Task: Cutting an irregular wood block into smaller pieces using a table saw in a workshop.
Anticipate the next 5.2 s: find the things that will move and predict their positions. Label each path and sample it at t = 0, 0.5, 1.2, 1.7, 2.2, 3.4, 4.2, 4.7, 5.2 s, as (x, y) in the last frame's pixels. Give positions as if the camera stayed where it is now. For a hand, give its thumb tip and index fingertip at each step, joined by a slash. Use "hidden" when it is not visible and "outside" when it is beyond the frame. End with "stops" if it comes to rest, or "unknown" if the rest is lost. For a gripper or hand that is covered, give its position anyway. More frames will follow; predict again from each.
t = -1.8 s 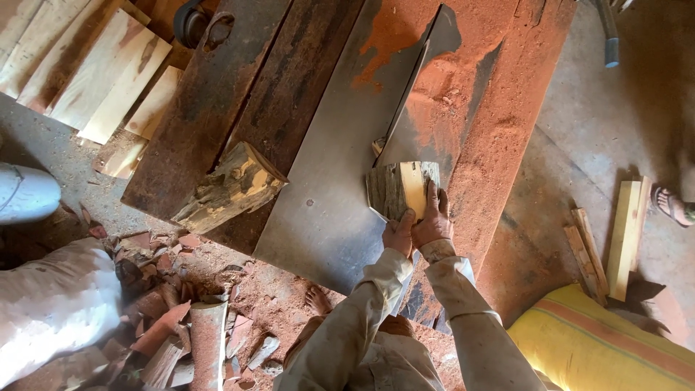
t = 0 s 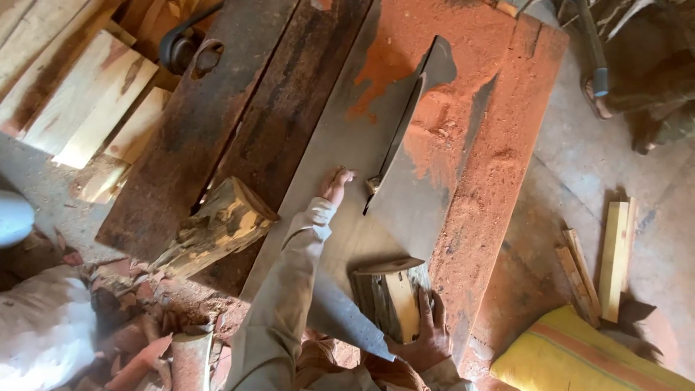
bark-covered wood block with a pale cut stripe: (393, 298) (392, 296) (395, 291) (390, 283) (398, 245) (399, 224) (402, 217) (403, 213) (403, 210)
left hand: (348, 173)/(354, 178) (308, 254)/(314, 244) (392, 357)/(384, 337) (378, 309)/(384, 310) (401, 259)/(407, 265) (406, 236)/(419, 238) (413, 230)/(419, 230) (415, 226)/(417, 224) (418, 221)/(417, 217)
right hand: (384, 337)/(423, 290) (380, 332)/(419, 288) (410, 334)/(448, 280) (379, 325)/(423, 272) (395, 272)/(428, 235) (400, 245)/(429, 208) (403, 238)/(432, 204) (403, 233)/(433, 201) (403, 229)/(433, 197)

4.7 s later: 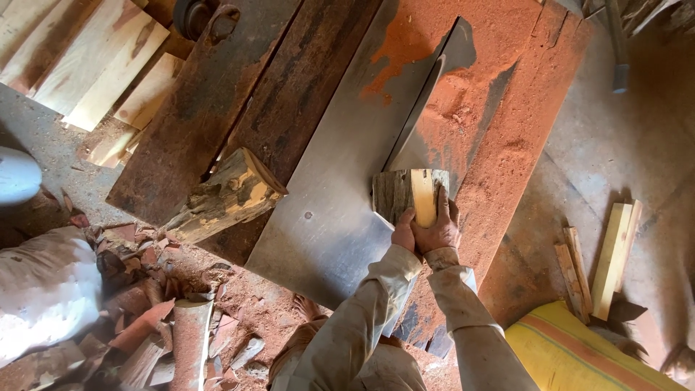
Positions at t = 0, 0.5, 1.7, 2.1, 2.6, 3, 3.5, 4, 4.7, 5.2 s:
bark-covered wood block with a pale cut stripe: (410, 195) (411, 192) (386, 250) (379, 297) (380, 292) (394, 256) (406, 216) (411, 201) (414, 193) (415, 190)
left hand: (422, 208)/(424, 208) (426, 203)/(424, 200) (396, 272)/(404, 289) (351, 311)/(350, 275) (266, 361)/(258, 337) (385, 324)/(387, 300) (393, 245)/(399, 249) (397, 231)/(398, 232) (400, 220)/(401, 226) (402, 215)/(403, 224)
right hand: (409, 215)/(442, 185) (409, 211)/(442, 182) (389, 280)/(417, 237) (375, 333)/(405, 282) (373, 324)/(408, 281) (377, 275)/(427, 255) (397, 225)/(443, 215) (402, 211)/(449, 198) (404, 203)/(451, 191) (407, 199)/(453, 187)

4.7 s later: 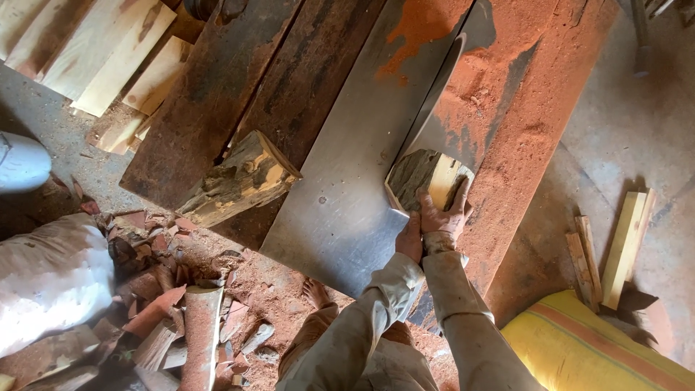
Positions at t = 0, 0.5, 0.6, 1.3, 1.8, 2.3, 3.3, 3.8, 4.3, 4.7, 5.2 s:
bark-covered wood block with a pale cut stripe: (429, 181) (430, 178) (430, 176) (437, 163) (419, 234) (403, 276) (407, 232) (413, 212) (413, 197) (417, 192) (417, 188)
left hand: (415, 209)/(414, 215) (418, 203)/(417, 213) (419, 202)/(418, 212) (422, 189)/(421, 199) (388, 265)/(407, 274) (353, 283)/(334, 259) (385, 255)/(371, 254) (399, 231)/(383, 235) (381, 223)/(390, 231) (389, 215)/(385, 227) (416, 207)/(384, 208)
right hand: (420, 191)/(468, 178) (423, 187)/(470, 175) (422, 185)/(470, 174) (429, 171)/(475, 161) (407, 255)/(454, 241) (424, 306)/(427, 299) (391, 266)/(438, 229) (416, 245)/(434, 201) (413, 229)/(437, 184) (413, 224)/(439, 179) (414, 219)/(442, 176)

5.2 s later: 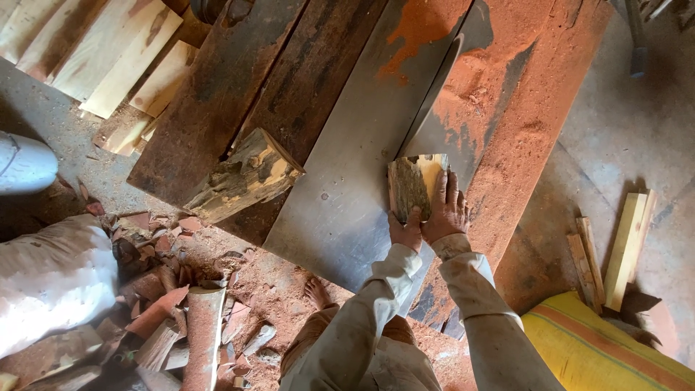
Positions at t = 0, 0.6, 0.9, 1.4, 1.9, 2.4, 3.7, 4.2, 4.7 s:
bark-covered wood block with a pale cut stripe: (418, 186) (420, 182) (420, 180) (423, 175) (425, 171) (427, 165) (417, 230) (418, 221) (422, 195)
left hand: (417, 204)/(386, 207) (420, 195)/(404, 213) (421, 196)/(406, 211) (420, 193)/(405, 208) (422, 187)/(404, 204) (425, 182)/(412, 196) (410, 255)/(391, 251) (395, 248)/(407, 255) (404, 225)/(408, 228)
right hand: (416, 216)/(443, 172) (416, 209)/(447, 170) (417, 206)/(448, 168) (419, 200)/(450, 162) (421, 195)/(452, 157) (423, 191)/(453, 152) (413, 280)/(452, 218) (395, 248)/(455, 207) (396, 217)/(458, 181)

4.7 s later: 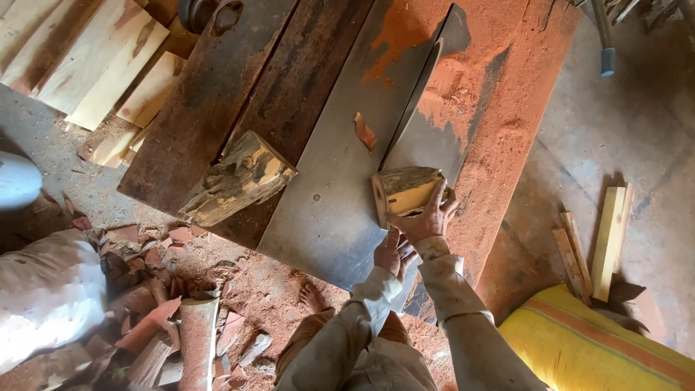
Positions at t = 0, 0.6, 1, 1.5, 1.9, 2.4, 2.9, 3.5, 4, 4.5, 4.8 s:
bark-covered wood block with a pale cut stripe: (409, 194) (411, 187) (411, 184) (413, 179) (414, 177) (415, 175) (415, 173) (416, 172) (418, 167) (421, 162) (423, 158)
left hand: (394, 225)/(397, 228) (394, 217)/(399, 224) (396, 213)/(399, 221) (398, 205)/(403, 216) (399, 201)/(405, 212) (400, 201)/(405, 214) (400, 198)/(405, 212) (401, 199)/(405, 211) (404, 196)/(407, 208) (406, 187)/(410, 201) (407, 185)/(411, 199)
right hand: (386, 217)/(443, 180) (390, 210)/(444, 169) (392, 206)/(444, 167) (394, 202)/(446, 163) (394, 200)/(447, 159) (395, 197)/(449, 157) (395, 197)/(448, 158) (396, 194)/(449, 157) (397, 190)/(451, 152) (401, 184)/(454, 148) (403, 179)/(455, 144)

